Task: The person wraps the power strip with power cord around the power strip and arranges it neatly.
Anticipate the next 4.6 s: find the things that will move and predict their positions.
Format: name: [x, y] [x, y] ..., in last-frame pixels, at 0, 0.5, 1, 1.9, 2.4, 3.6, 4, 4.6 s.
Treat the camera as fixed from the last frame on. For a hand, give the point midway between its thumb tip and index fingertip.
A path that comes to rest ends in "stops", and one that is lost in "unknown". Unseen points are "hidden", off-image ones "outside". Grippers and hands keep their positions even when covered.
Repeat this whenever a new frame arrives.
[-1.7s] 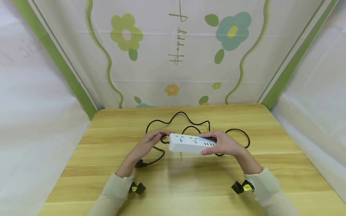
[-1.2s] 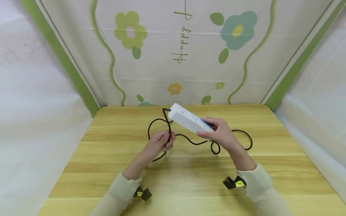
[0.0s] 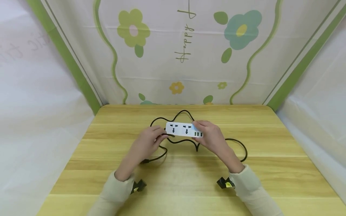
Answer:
white power strip with black cord: [184, 130] [185, 134] [187, 134] [211, 105] [206, 109] [187, 136] [183, 147] [187, 140]
left hand: [167, 138] [164, 125] [169, 125] [178, 138] [173, 139] [161, 123] [163, 122] [167, 126]
right hand: [193, 132] [191, 137] [194, 136] [216, 112] [213, 114] [195, 139] [190, 147] [194, 142]

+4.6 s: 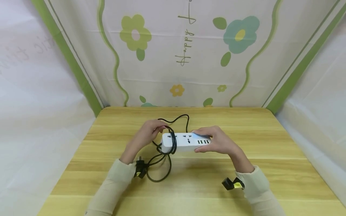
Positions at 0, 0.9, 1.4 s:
white power strip with black cord: [187, 142] [196, 117] [196, 118]
left hand: [167, 128] [175, 138] [176, 139]
right hand: [193, 143] [203, 122] [202, 122]

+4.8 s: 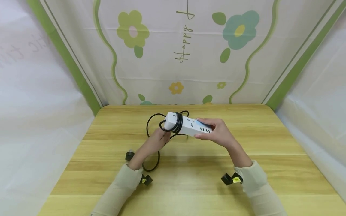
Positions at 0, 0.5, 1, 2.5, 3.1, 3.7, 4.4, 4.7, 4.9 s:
white power strip with black cord: [189, 126] [203, 110] [216, 106] [174, 159] [183, 145] [199, 117] [210, 109] [201, 115] [197, 119]
left hand: [173, 134] [174, 135] [172, 142] [155, 124] [163, 129] [173, 135] [173, 142] [169, 141] [168, 138]
right hand: [196, 128] [209, 114] [222, 110] [182, 157] [191, 146] [208, 120] [215, 113] [207, 119] [204, 123]

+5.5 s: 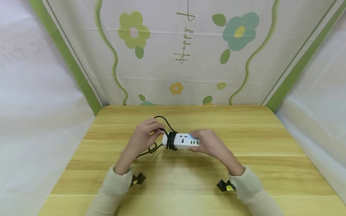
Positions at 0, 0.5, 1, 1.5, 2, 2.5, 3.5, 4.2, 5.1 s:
white power strip with black cord: [182, 141] [176, 155] [183, 144] [200, 119] [206, 111] [213, 106] [211, 109] [189, 132] [181, 152]
left hand: [165, 132] [167, 133] [174, 135] [178, 138] [179, 141] [178, 143] [175, 143] [165, 130] [169, 132]
right hand: [189, 143] [184, 154] [190, 144] [206, 123] [212, 115] [218, 111] [217, 113] [196, 135] [188, 152]

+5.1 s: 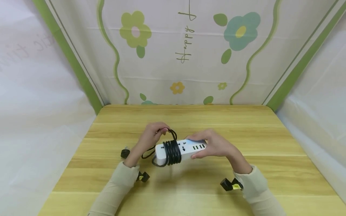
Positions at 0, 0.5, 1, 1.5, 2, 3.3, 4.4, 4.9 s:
white power strip with black cord: [181, 151] [191, 127] [204, 112] [209, 110] [197, 118] [183, 148] [188, 137] [187, 136]
left hand: [169, 131] [176, 137] [181, 139] [179, 144] [175, 143] [167, 133] unknown
right hand: [188, 151] [197, 129] [210, 116] [214, 114] [203, 121] [188, 150] [195, 138] [194, 137]

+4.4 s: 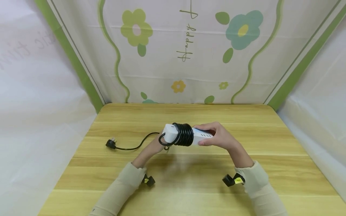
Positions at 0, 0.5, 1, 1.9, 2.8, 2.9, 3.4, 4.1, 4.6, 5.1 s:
white power strip with black cord: [188, 136] [187, 135] [188, 131] [205, 111] [194, 122] [191, 126] [183, 140] [184, 139] [189, 126] [189, 124]
right hand: [195, 137] [194, 136] [194, 133] [210, 115] [199, 126] [197, 129] [189, 142] [190, 139] [194, 128] [195, 126]

